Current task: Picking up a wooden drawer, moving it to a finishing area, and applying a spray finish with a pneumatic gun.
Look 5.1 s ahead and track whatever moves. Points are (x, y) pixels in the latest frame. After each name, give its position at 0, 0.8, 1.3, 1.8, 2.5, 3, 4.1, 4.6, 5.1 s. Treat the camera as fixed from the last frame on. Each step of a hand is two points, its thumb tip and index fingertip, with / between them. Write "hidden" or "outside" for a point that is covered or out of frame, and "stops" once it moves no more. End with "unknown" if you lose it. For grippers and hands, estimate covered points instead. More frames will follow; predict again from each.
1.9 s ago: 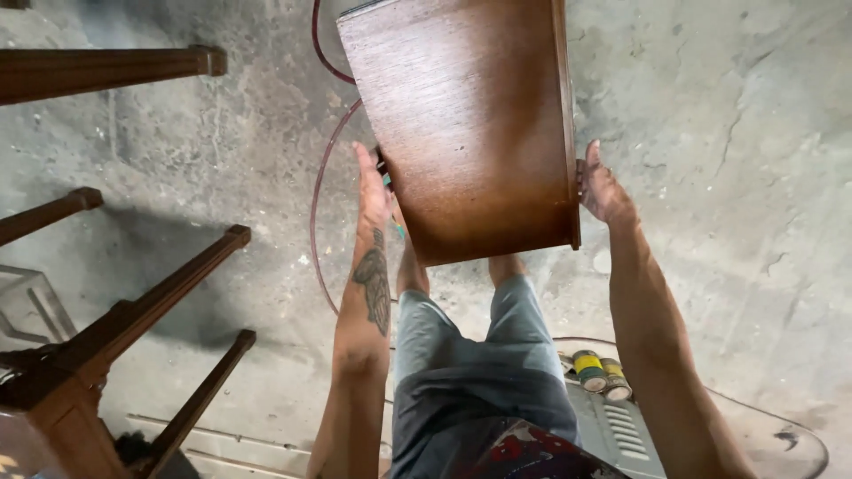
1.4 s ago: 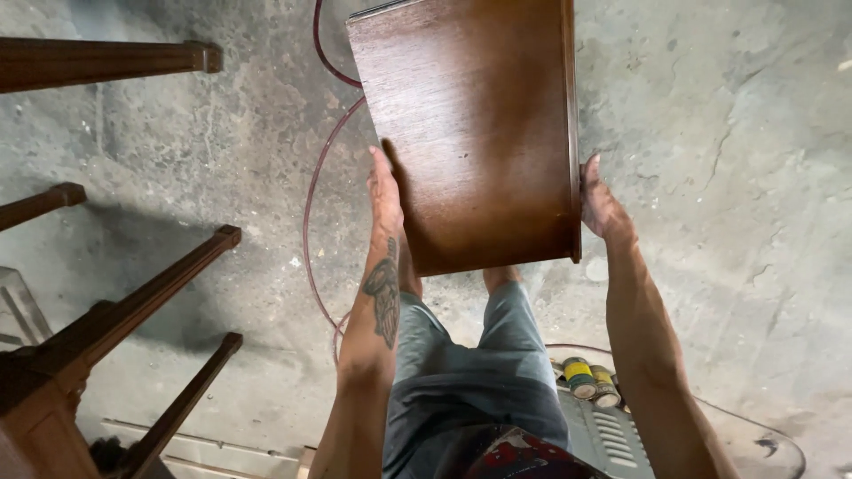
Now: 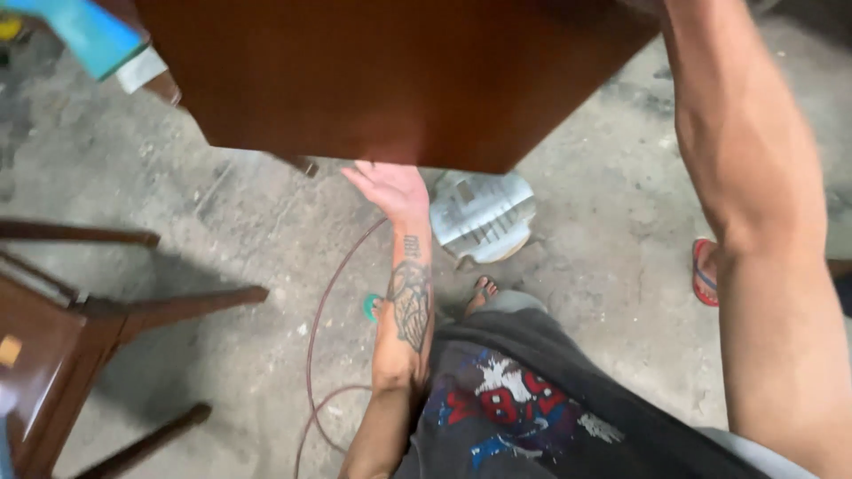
glossy brown wooden drawer: (393, 67) (141, 173) (128, 127) (3, 188) outside outside outside stops
left hand: (338, 163)/(347, 134) (90, 278)/(112, 240) (102, 262)/(97, 235) outside outside outside outside (172, 438)/(178, 439) outside

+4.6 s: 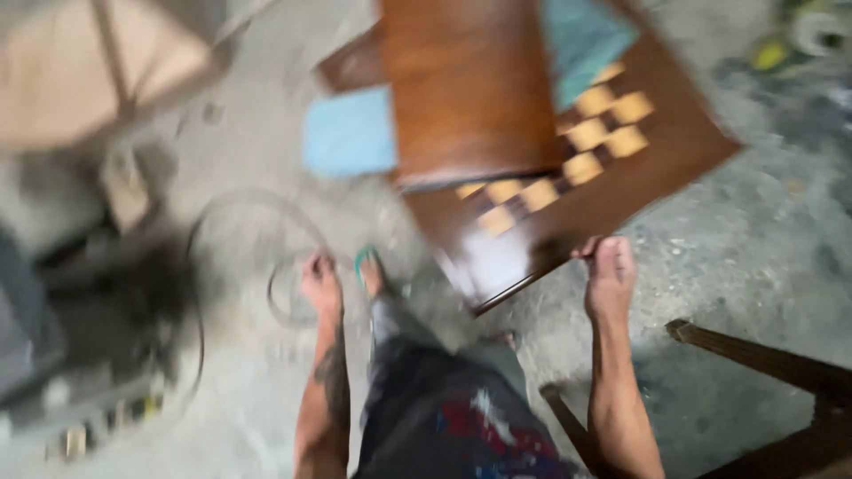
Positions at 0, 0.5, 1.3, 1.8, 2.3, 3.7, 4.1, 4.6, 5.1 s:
left hand: (321, 258)/(320, 254) (244, 251)/(251, 253) unknown
right hand: (611, 239)/(593, 249) (337, 144)/(337, 164) outside outside outside outside outside outside outside

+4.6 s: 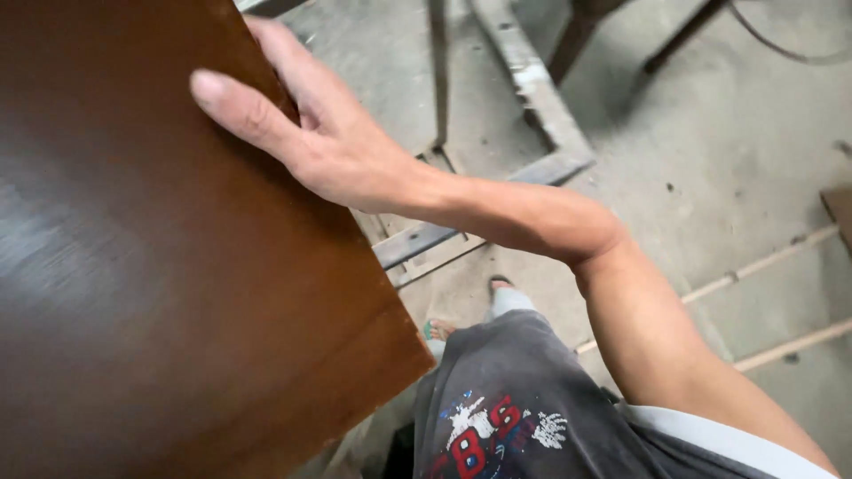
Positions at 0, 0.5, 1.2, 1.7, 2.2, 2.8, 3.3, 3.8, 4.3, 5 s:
brown wooden drawer: (160, 266) outside outside outside outside outside outside outside outside outside
right hand: (221, 85)/(202, 30) outside outside outside outside outside outside outside outside outside

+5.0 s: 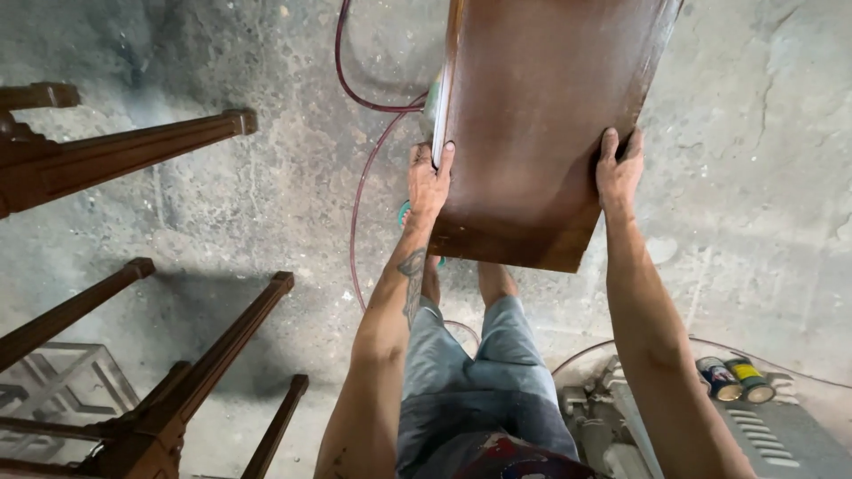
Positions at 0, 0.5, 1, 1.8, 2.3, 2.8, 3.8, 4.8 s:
metal spray gun with cup: hidden hidden hidden hidden hidden hidden (231, 339) outside
red air hose: (359, 193) (359, 193) (359, 193) (359, 193) (359, 193) (357, 184) (345, 130) (386, 378)
left hand: (450, 145)/(437, 151) (456, 83)/(438, 85) (426, 31)/(420, 45) (400, 30)/(389, 65) outside unknown
right hand: (613, 122)/(638, 121) (599, 146)/(638, 127) (603, 139)/(637, 123) (602, 141)/(637, 123) (600, 197)/(627, 190) (471, 259)/(493, 260) (220, 352)/(233, 317) (534, 445)/(532, 446)

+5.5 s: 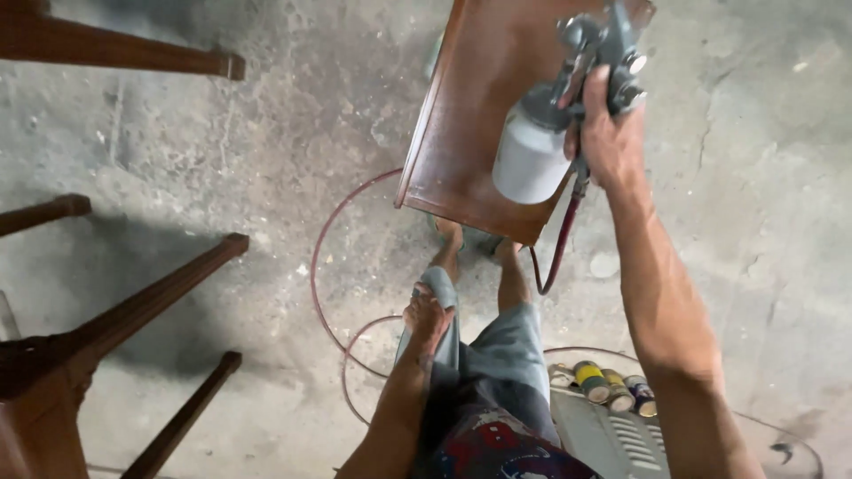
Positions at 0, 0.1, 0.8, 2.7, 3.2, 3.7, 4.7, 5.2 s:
metal spray gun with cup: (566, 106) (563, 76) (573, 63) (537, 207) (539, 223) (519, 272) (461, 320) (419, 346)
red air hose: (326, 226) (325, 218) (330, 215) (326, 245) (320, 273) (320, 276) (328, 217) (355, 204)
left hand: (462, 311)/(424, 276) (470, 311)/(432, 276) (477, 310)/(438, 279) (484, 295)/(448, 285) (490, 300)/(452, 296) (494, 303)/(456, 298) (375, 328)/(342, 296) (362, 309)/(327, 299)
right hand: (600, 64)/(569, 96) (600, 28)/(569, 66) (604, 37)/(581, 62) (549, 201)/(537, 218) (538, 234)/(529, 245) (520, 289)/(513, 270) (468, 331)/(458, 339) (429, 352)/(417, 355)

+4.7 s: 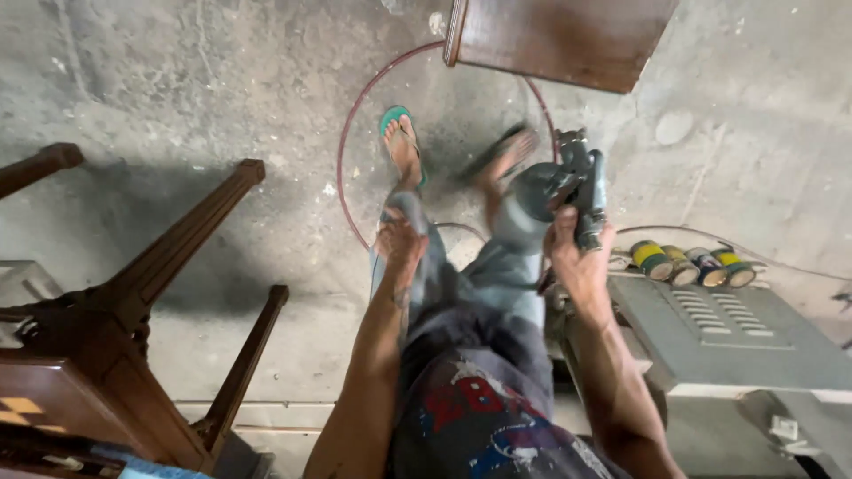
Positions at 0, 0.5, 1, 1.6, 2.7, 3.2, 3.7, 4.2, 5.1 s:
metal spray gun with cup: (562, 193) (510, 234) (466, 235) (561, 250) (473, 196) (528, 207) (529, 196) (491, 183) (546, 209)
red air hose: (353, 113) (385, 121) (397, 115) (440, 98) (408, 88) (423, 84) (418, 76) (409, 75) (423, 82)
left hand: (429, 234)/(386, 206) (410, 216)/(369, 212) (402, 262)/(370, 237) (397, 260)/(363, 231) (400, 256)/(364, 231) (396, 255)/(359, 229) stops
right hand: (572, 204)/(560, 217) (524, 238)/(507, 245) (467, 241)/(465, 232) (571, 258)/(548, 259) (485, 201)/(472, 195) (542, 214)/(523, 215) (541, 203)/(519, 206) (488, 197)/(483, 187) (554, 217)/(530, 224)

